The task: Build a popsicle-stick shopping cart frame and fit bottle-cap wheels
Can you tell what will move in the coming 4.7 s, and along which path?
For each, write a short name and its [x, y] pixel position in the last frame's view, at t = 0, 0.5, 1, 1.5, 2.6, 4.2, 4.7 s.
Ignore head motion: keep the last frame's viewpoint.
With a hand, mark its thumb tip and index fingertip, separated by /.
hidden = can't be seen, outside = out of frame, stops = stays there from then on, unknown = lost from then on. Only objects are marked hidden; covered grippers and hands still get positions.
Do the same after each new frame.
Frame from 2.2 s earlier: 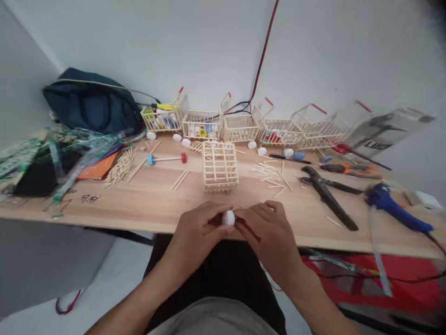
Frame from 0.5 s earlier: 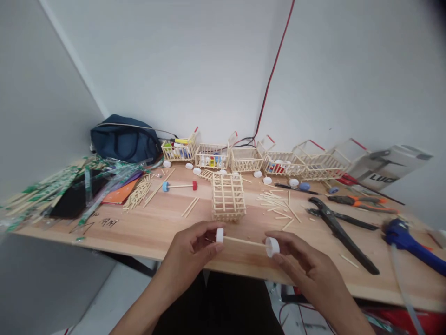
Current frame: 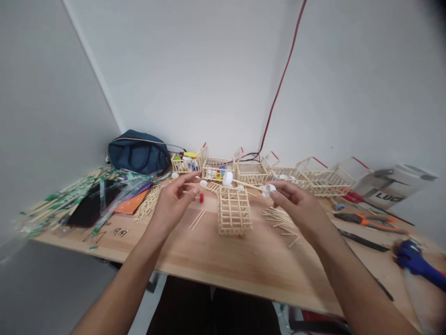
stick axle with two white bottle-cap wheels: [248, 185] [192, 181] [187, 189] [192, 188] stops
left hand: [198, 188]/[199, 173] [167, 182]/[172, 175] [171, 184]/[178, 181] [166, 183]/[174, 179] [200, 219]/[199, 221] [218, 169]/[220, 167] [206, 163]/[207, 157]
right hand: [270, 192]/[266, 187] [201, 178]/[209, 184] [198, 189]/[203, 191] [210, 174]/[211, 178] [307, 179]/[296, 189] [313, 179]/[303, 185] [285, 195]/[282, 195]

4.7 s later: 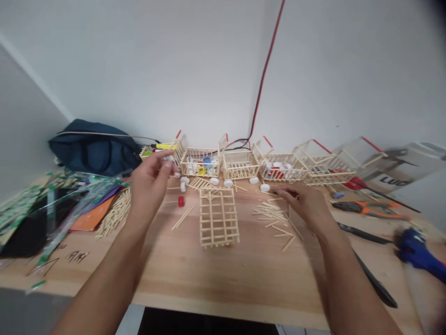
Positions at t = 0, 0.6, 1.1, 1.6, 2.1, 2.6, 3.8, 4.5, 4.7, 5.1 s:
pair of thin wooden sticks: [183, 217] [183, 217] [183, 217] [183, 217] [183, 217] [185, 220] [210, 199] [234, 207] [232, 212] [216, 214]
left hand: [172, 165]/[175, 154] [187, 186]/[188, 193] [152, 171]/[158, 167] [173, 182]/[179, 181] [177, 214]/[178, 216] [170, 227]/[175, 230] [211, 213]/[214, 181] [229, 225]/[244, 197] [226, 226]/[240, 197] [205, 212]/[207, 191]
right hand: [277, 191]/[274, 190] [276, 190]/[273, 190] [279, 190]/[275, 188] [285, 188]/[281, 190] [286, 191]/[286, 193] unknown

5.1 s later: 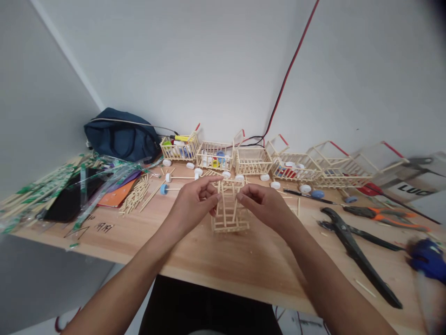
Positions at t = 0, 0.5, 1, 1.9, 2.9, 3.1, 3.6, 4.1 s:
pair of thin wooden sticks: [229, 203] [225, 203] [221, 204] [226, 204] [231, 210] [230, 207] [234, 207] [242, 204]
left hand: [222, 197]/[224, 179] [219, 192]/[219, 176] [215, 190]/[213, 175] [229, 199]/[225, 182] [238, 203]/[237, 185] [235, 200]/[230, 194] [232, 206]/[244, 204] [239, 214]/[248, 214]
right hand: [238, 196]/[245, 205] [234, 195]/[240, 202] [235, 197]/[239, 203] [236, 194]/[243, 203] [234, 191]/[237, 195] [232, 188]/[235, 193] [235, 185]/[239, 191] [240, 187]/[247, 194]

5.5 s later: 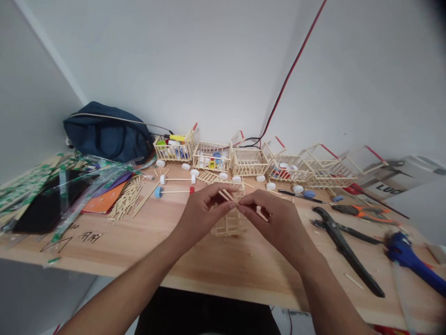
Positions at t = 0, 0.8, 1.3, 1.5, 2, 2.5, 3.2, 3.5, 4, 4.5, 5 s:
pair of thin wooden sticks: [229, 197] [226, 209] stops
left hand: [237, 204]/[238, 193] [218, 194]/[232, 189] [215, 203]/[230, 203] stops
right hand: [241, 207]/[238, 209] [238, 216]/[237, 206] [234, 213]/[234, 211] [233, 216]/[236, 217] [241, 222]/[236, 205] [240, 222]/[235, 213] [237, 224]/[234, 214] [236, 224]/[234, 212] [235, 225]/[232, 213] [235, 224]/[231, 216] [233, 226]/[229, 218]

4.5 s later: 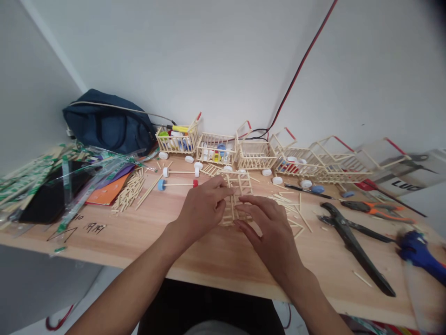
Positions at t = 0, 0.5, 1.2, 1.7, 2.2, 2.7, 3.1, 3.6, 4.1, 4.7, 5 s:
left hand: [218, 199]/[236, 195] [217, 199]/[237, 195] [218, 199]/[237, 196] [218, 199]/[237, 196] [218, 199]/[236, 198] [218, 200]/[236, 197] [217, 200]/[235, 198] [218, 200]/[236, 197] [219, 200]/[236, 197] [218, 200]/[236, 197] [218, 198]/[239, 186]
right hand: [240, 219]/[236, 211] [239, 220]/[234, 212] [243, 220]/[238, 201] [243, 220]/[236, 207] [240, 219]/[237, 209] [240, 220]/[236, 211] [240, 219]/[235, 211] [241, 204]/[239, 203] [239, 201]/[241, 208] [239, 195]/[241, 204] [245, 197]/[248, 205]

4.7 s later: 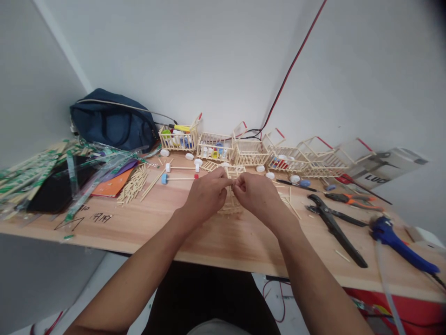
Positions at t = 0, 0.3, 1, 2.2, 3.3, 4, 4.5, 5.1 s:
pair of thin wooden sticks: [232, 194] [232, 192] [236, 181] [222, 162] [223, 163] [226, 164] [236, 165] [256, 145]
empty stick shopping cart with white wheels and red handle: [250, 153] [250, 153] [250, 153] [249, 154] [282, 147] [293, 150] [306, 158] [277, 163]
left hand: [219, 189]/[235, 186] [219, 186]/[238, 176] [251, 172]/[250, 169] [227, 149]/[233, 150] [229, 150]/[233, 152] [232, 151]/[234, 153] [257, 165]/[251, 161] [264, 149]/[261, 158]
right hand: [238, 185]/[240, 192] [243, 186]/[246, 192] [244, 182]/[246, 191] [256, 159]/[252, 157] [293, 148]/[291, 146] [320, 146]/[304, 145] [327, 164]/[307, 157] [285, 185]/[284, 175]

